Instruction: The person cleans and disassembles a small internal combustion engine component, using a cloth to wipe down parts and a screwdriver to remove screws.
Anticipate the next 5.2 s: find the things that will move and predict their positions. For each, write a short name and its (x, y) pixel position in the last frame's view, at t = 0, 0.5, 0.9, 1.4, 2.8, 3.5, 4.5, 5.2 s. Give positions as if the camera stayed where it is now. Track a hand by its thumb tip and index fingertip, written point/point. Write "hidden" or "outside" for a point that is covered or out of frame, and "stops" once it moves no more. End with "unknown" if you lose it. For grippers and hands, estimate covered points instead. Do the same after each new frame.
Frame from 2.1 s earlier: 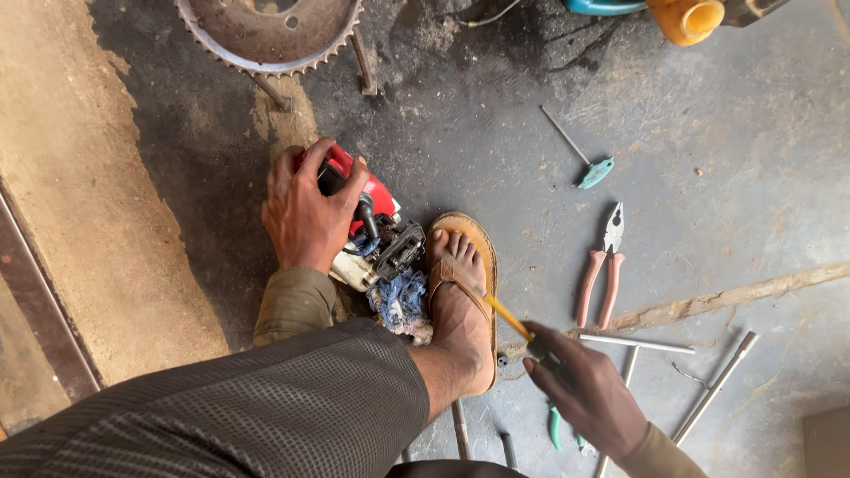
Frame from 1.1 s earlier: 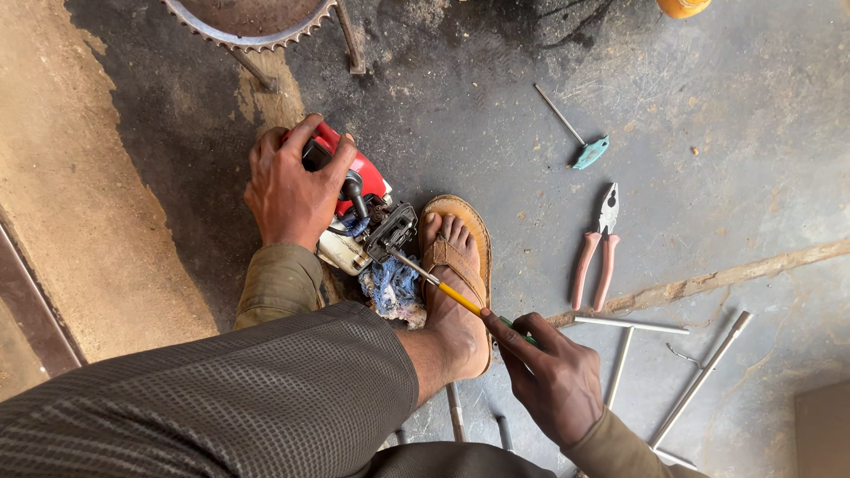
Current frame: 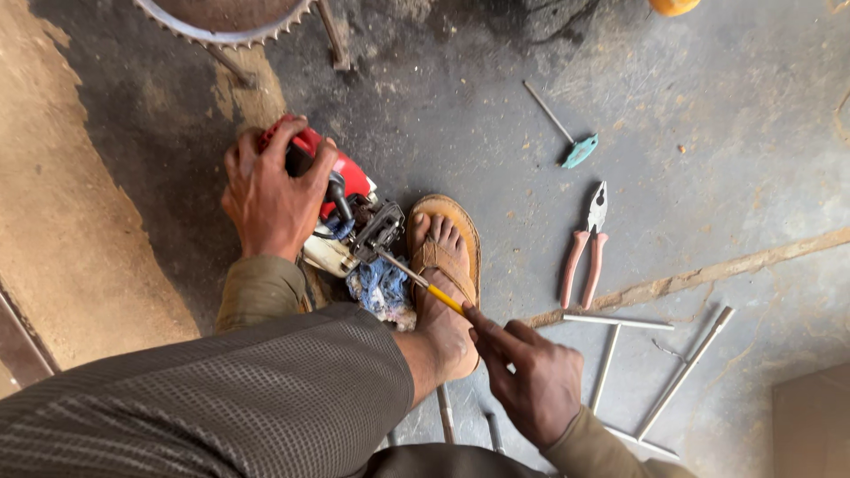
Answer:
small engine with red cover: (335, 199) (331, 199) (330, 198) (327, 198) (326, 192) (326, 191) (313, 194) (316, 194)
yellow and green screwdriver: (448, 301) (446, 300) (447, 298) (443, 303) (479, 286) (477, 276) (488, 278) (481, 282)
left hand: (329, 153)/(303, 132) (323, 154)/(302, 130) (322, 155)/(301, 130) (325, 146)/(304, 120) (317, 131)/(302, 109) (315, 132)/(304, 112) (292, 129)/(289, 116) (295, 129)/(290, 114)
right hand: (478, 344)/(466, 303) (472, 334)/(463, 306) (472, 330)/(468, 307) (470, 337)/(465, 308) (507, 326)/(500, 296) (500, 316)/(493, 284) (505, 326)/(499, 290) (500, 316)/(488, 292)

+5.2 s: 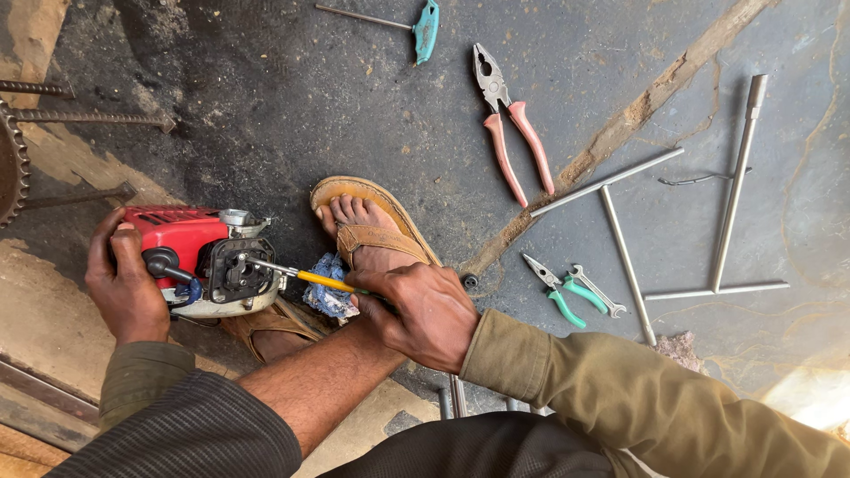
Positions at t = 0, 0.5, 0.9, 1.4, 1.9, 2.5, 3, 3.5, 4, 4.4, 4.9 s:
small engine with red cover: (199, 260) (197, 257) (187, 263) (183, 262) (184, 260) (182, 256) (175, 263) (183, 270) (174, 304) (174, 311) (173, 314)
yellow and green screwdriver: (325, 281) (315, 279) (303, 276) (299, 275) (298, 276) (306, 271) (300, 271) (414, 220) (435, 198) (431, 197) (439, 197)
left hand: (123, 228)/(126, 211) (131, 226)/(131, 206) (135, 227)/(129, 212) (142, 230)/(139, 221) (148, 229)/(146, 218) (147, 230)/(145, 218) (126, 227)/(127, 215) (147, 237)/(135, 218) (167, 304)/(139, 267) (170, 325)/(94, 282) (180, 335)/(96, 293)
right hand: (359, 306)/(350, 282) (386, 311)/(335, 274) (372, 309)/(332, 272) (373, 307)/(319, 268) (353, 304)/(328, 273) (348, 295)/(337, 272) (346, 291)/(328, 265) (436, 253)/(430, 218) (458, 234)/(450, 199) (461, 232)/(451, 199) (473, 227)/(461, 197)

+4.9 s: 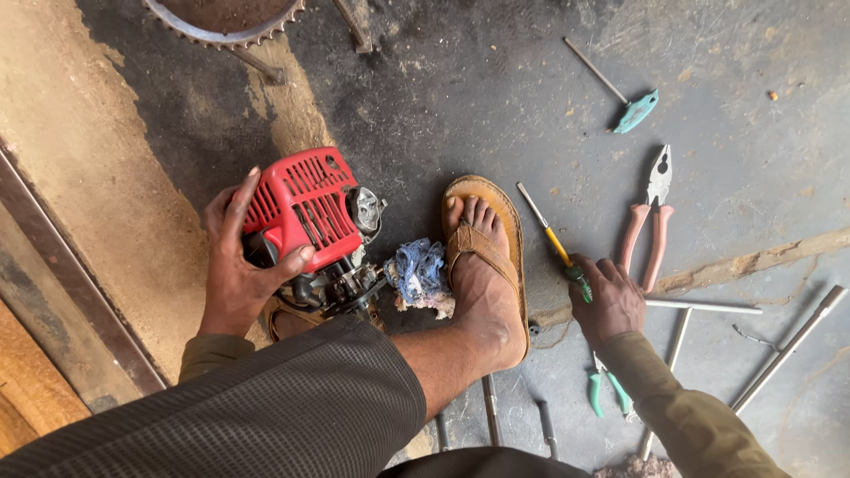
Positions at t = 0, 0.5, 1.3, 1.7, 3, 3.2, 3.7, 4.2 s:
small engine with red cover: (308, 228) (293, 232) (312, 199) (363, 169) (374, 165) stops
small oval metal plate: (365, 210) (354, 213) (371, 203) (414, 196) (418, 201) (423, 196) stops
left hand: (309, 251)/(252, 172) (285, 254)/(227, 183) (274, 185)/(247, 142) (344, 150)/(314, 98) (384, 165)/(337, 96) (386, 163)/(338, 93) (383, 161)/(335, 95) (370, 155)/(324, 97)
right hand: (572, 285)/(573, 255) (412, 239)/(415, 197) (369, 242)/(392, 179) (401, 229)/(432, 181) (426, 211)/(429, 185) (414, 203)/(442, 201) (430, 211)/(438, 181) (444, 237)/(443, 201)

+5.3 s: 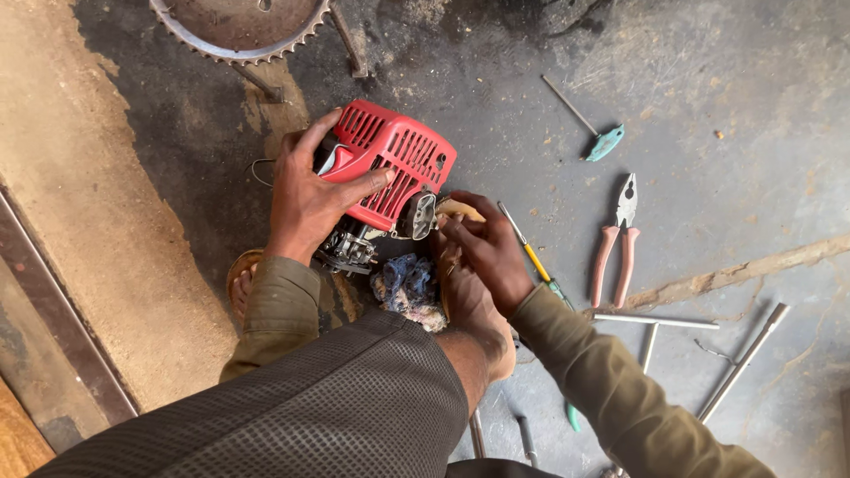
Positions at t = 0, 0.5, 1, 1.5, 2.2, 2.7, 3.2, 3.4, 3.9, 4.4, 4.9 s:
small engine with red cover: (380, 179) (381, 180) (380, 174) (381, 181) (378, 182) (378, 182) (360, 184) (338, 183) (325, 180) (332, 226) (335, 227)
small oval metal plate: (421, 215) (424, 217) (424, 211) (424, 218) (422, 218) (466, 151) (477, 164) (481, 180) (493, 205) stops
teal T-handle key: (603, 142) (603, 142) (603, 142) (603, 142) (603, 142) (603, 142) (603, 142) (603, 142) (603, 142) (587, 207) (592, 125)
left hand: (387, 182)/(339, 116) (388, 184)/(340, 118) (386, 180)/(337, 113) (390, 185)/(343, 117) (387, 186)/(337, 119) (386, 185)/(337, 120) (342, 175)/(311, 122) (312, 176)/(289, 140) (286, 174)/(279, 152) (286, 215)/(270, 192) (386, 239)/(296, 182)
right hand: (449, 223)/(440, 209) (453, 234)/(447, 224) (466, 219)/(444, 240) (453, 223)/(438, 212) (413, 265)/(418, 280) (456, 220)/(474, 197) (470, 185)/(463, 159) (479, 190)/(476, 164) (535, 169)/(535, 134) (573, 211)/(581, 193) (591, 135)/(570, 122)

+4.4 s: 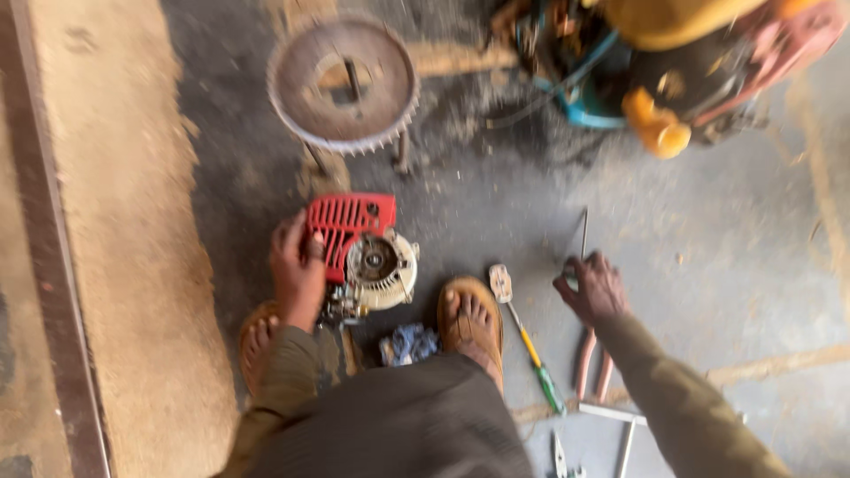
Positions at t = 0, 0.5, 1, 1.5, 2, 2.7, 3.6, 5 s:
small engine with red cover: (356, 252) (359, 254) (364, 216) (363, 214) (367, 212) (360, 206) (366, 199) (374, 196)
teal T-handle key: (576, 275) (616, 200) (396, 204) (360, 197) (362, 215) (353, 207) (374, 195) (379, 171)
left hand: (319, 234)/(307, 211) (404, 272)/(332, 207) (414, 247)/(337, 165) (416, 244)/(340, 167) (420, 243)/(344, 163) (417, 235)/(341, 159) (421, 238)/(348, 159) (431, 236)/(349, 160)
right hand: (560, 279)/(567, 265) (604, 210)/(586, 199) (415, 214)/(417, 208) (381, 203)/(400, 208) (390, 213)/(388, 223) (392, 211)/(386, 210) (402, 203)/(402, 204) (407, 186)/(404, 179)

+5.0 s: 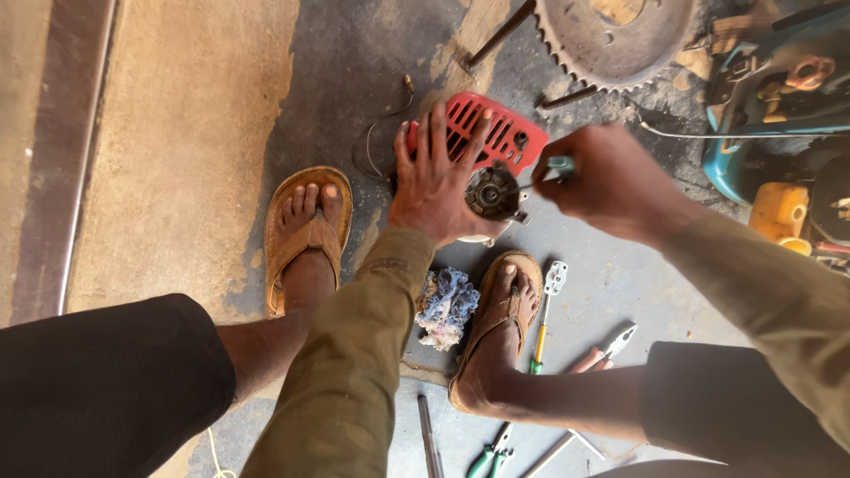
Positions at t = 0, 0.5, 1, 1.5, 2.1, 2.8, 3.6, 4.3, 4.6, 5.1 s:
teal T-handle key: (558, 166) (547, 159) (538, 172) (537, 159) (556, 172) (562, 126) (535, 191) (521, 189) (520, 192) (526, 177)
left hand: (501, 237)/(481, 109) (502, 232)/(482, 105) (506, 232)/(483, 103) (507, 229)/(486, 102) (511, 227)/(490, 102) (504, 224)/(486, 92) (505, 227)/(489, 94) (503, 226)/(491, 100) (505, 222)/(495, 102) (503, 227)/(502, 106)
right hand: (539, 186)/(534, 174) (532, 173)/(522, 161) (525, 181)/(519, 178) (525, 176)/(518, 167) (537, 184)/(529, 179) (532, 158)/(529, 146) (536, 197)/(509, 182) (530, 206)/(498, 176) (523, 200)/(500, 179) (507, 184)/(502, 174)

